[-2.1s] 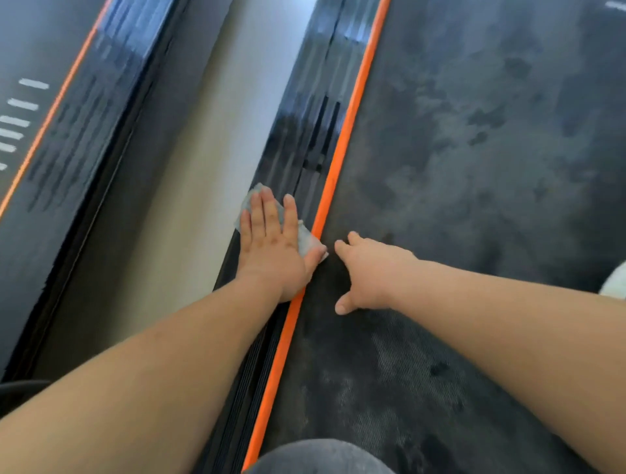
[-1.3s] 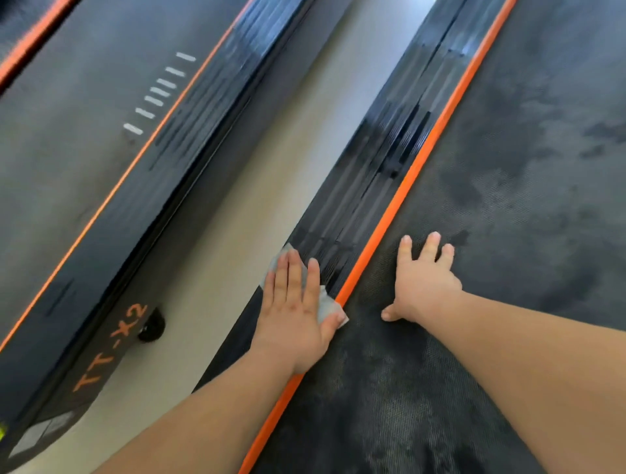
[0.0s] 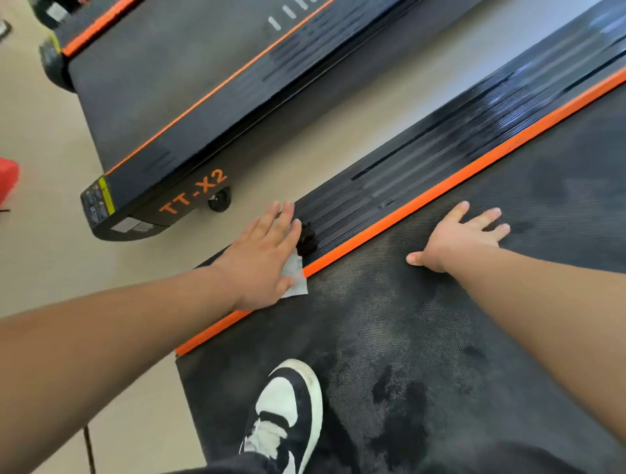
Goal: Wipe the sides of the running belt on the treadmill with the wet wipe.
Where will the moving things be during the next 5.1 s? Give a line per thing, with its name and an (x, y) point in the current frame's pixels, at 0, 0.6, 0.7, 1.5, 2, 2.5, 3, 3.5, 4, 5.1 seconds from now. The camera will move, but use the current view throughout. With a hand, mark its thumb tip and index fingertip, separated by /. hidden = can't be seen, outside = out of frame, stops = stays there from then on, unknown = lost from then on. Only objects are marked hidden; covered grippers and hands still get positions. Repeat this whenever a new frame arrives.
white wet wipe: (291, 272) (278, 258) (279, 258) (276, 253) (275, 247) (250, 273) (229, 286) (205, 303) (202, 313) (148, 342)
left hand: (295, 275)/(295, 217) (286, 302)/(279, 253) (282, 303)/(276, 254) (282, 277)/(270, 241) (292, 271)/(282, 228) (261, 297)/(261, 252) (233, 318)/(236, 273) (214, 328)/(217, 286) (204, 339)/(216, 300) (132, 357)/(163, 338)
right hand: (403, 259)/(467, 202) (404, 260)/(465, 205) (405, 263)/(445, 204) (317, 299)/(384, 227) (317, 291)/(372, 228) (279, 342)/(332, 274) (283, 342)/(335, 272) (220, 361)/(258, 322) (200, 381)/(252, 342) (178, 366)/(205, 357)

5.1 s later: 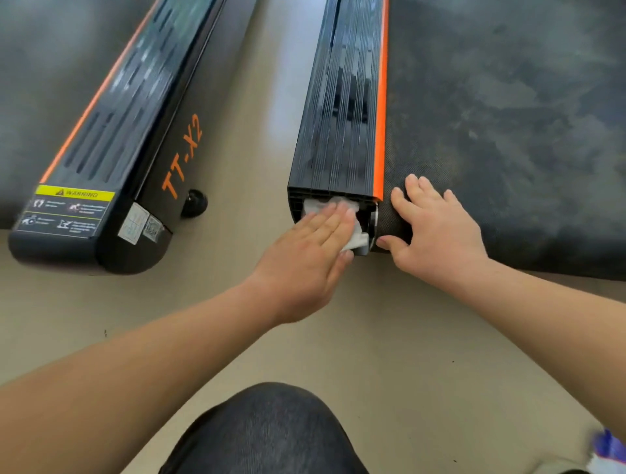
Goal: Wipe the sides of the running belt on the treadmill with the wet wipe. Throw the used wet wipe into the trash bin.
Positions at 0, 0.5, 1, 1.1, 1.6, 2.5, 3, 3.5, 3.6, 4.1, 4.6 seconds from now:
white wet wipe: (338, 223) (322, 240) (366, 215) (377, 256) (286, 225) (337, 251) (587, 320) outside outside hidden hidden
left hand: (345, 248)/(345, 209) (321, 278)/(321, 239) (368, 244)/(370, 209) (360, 257)/(363, 220) (291, 232)/(304, 244) (336, 210)/(352, 235) (593, 298)/(593, 302) outside outside outside outside
right hand: (380, 238)/(396, 187) (386, 241)/(402, 193) (389, 237)/(403, 192) (388, 238)/(402, 192) (388, 238)/(404, 191) (382, 230)/(389, 191) (576, 285)/(562, 306) outside outside outside outside

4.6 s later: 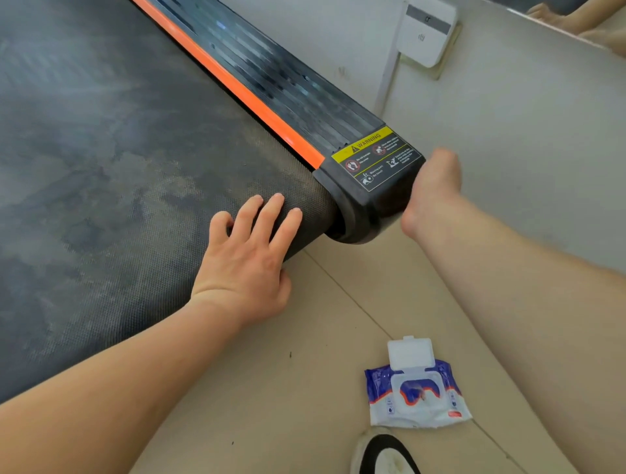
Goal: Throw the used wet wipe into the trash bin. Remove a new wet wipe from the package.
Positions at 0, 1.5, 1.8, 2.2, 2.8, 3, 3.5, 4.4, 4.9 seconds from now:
white wet wipe: hidden hidden (555, 461) outside hidden hidden hidden hidden hidden
purple and white wet wipe package: (417, 394) (417, 394) (417, 394) (417, 394) (417, 394) (417, 394) (417, 394) (418, 387) (466, 452)
left hand: (279, 271)/(283, 210) (285, 291)/(293, 223) (445, 431)/(440, 356) outside outside outside outside (432, 415)/(428, 404) (459, 429)/(457, 423)

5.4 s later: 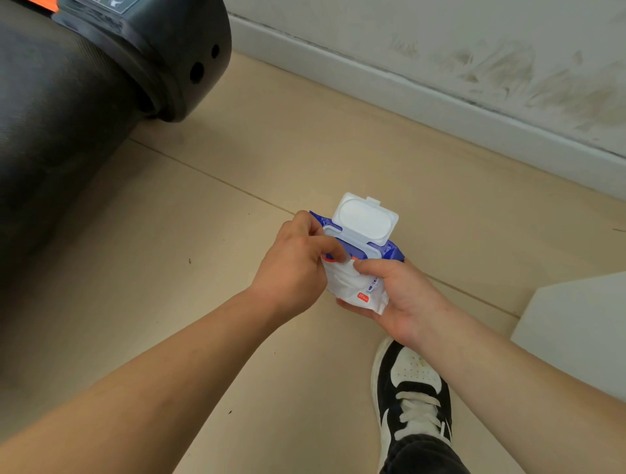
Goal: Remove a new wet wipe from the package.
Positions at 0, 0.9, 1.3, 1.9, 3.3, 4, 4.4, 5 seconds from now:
purple and white wet wipe package: (356, 264) (340, 259) (339, 263) (333, 262) (349, 264) stops
white wet wipe: hidden hidden hidden hidden (322, 266) (333, 272) (325, 258) (322, 250)
white wet wipe: hidden hidden hidden hidden hidden (372, 263) (384, 239) (360, 245)
left hand: (312, 253)/(341, 255) (326, 249)/(322, 264) (320, 249)/(323, 266) (311, 246)/(313, 261) (316, 277)/(326, 266) (329, 280)/(338, 270) (322, 258)/(328, 249) (353, 224)/(346, 243)
right hand: (352, 269)/(350, 248) (344, 245)/(339, 233) (346, 239)/(338, 235) (350, 238)/(339, 232) (381, 269)/(363, 266) (381, 260)/(385, 264) (401, 234)/(396, 230) (358, 223)/(358, 209)

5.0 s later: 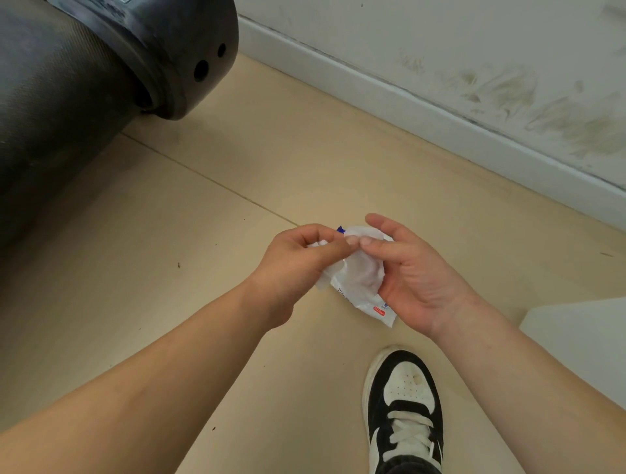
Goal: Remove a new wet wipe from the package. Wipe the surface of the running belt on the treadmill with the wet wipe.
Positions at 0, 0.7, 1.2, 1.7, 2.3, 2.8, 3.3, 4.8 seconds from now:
white wet wipe: (323, 262) (257, 220) hidden hidden hidden hidden hidden hidden
white wet wipe: (362, 259) (289, 231) hidden hidden hidden hidden hidden hidden
left hand: (357, 237)/(348, 256) (268, 185)/(266, 195) unknown
right hand: (361, 237)/(360, 222) (314, 188)/(280, 229) unknown

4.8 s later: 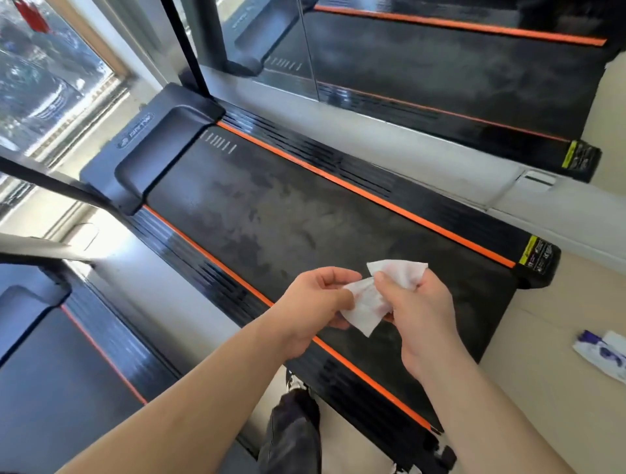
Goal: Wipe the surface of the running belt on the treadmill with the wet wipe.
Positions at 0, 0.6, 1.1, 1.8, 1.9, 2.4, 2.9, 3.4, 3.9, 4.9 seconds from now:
white wet wipe: (364, 305) (311, 253) (315, 251) (248, 227) (247, 227) (241, 223) (234, 214) (178, 184) (185, 186) (190, 188)
white wet wipe: (398, 274) (332, 237) (333, 232) (261, 209) (263, 213) (268, 220) (249, 205) (206, 185) (204, 186) (201, 187)
left hand: (350, 303)/(360, 285) (314, 251)/(316, 246) (303, 259)/(312, 251) (246, 224)/(255, 223) (241, 223)/(251, 223) (237, 220)/(245, 220) (226, 208)/(232, 207) (184, 194)/(187, 186) (193, 199)/(195, 189) (191, 198)/(194, 185)
right hand: (378, 274)/(389, 261) (321, 237)/(328, 231) (324, 232)/(325, 226) (255, 210)/(254, 208) (257, 211)/(256, 212) (270, 218)/(266, 217) (251, 200)/(248, 205) (206, 191)/(207, 197) stops

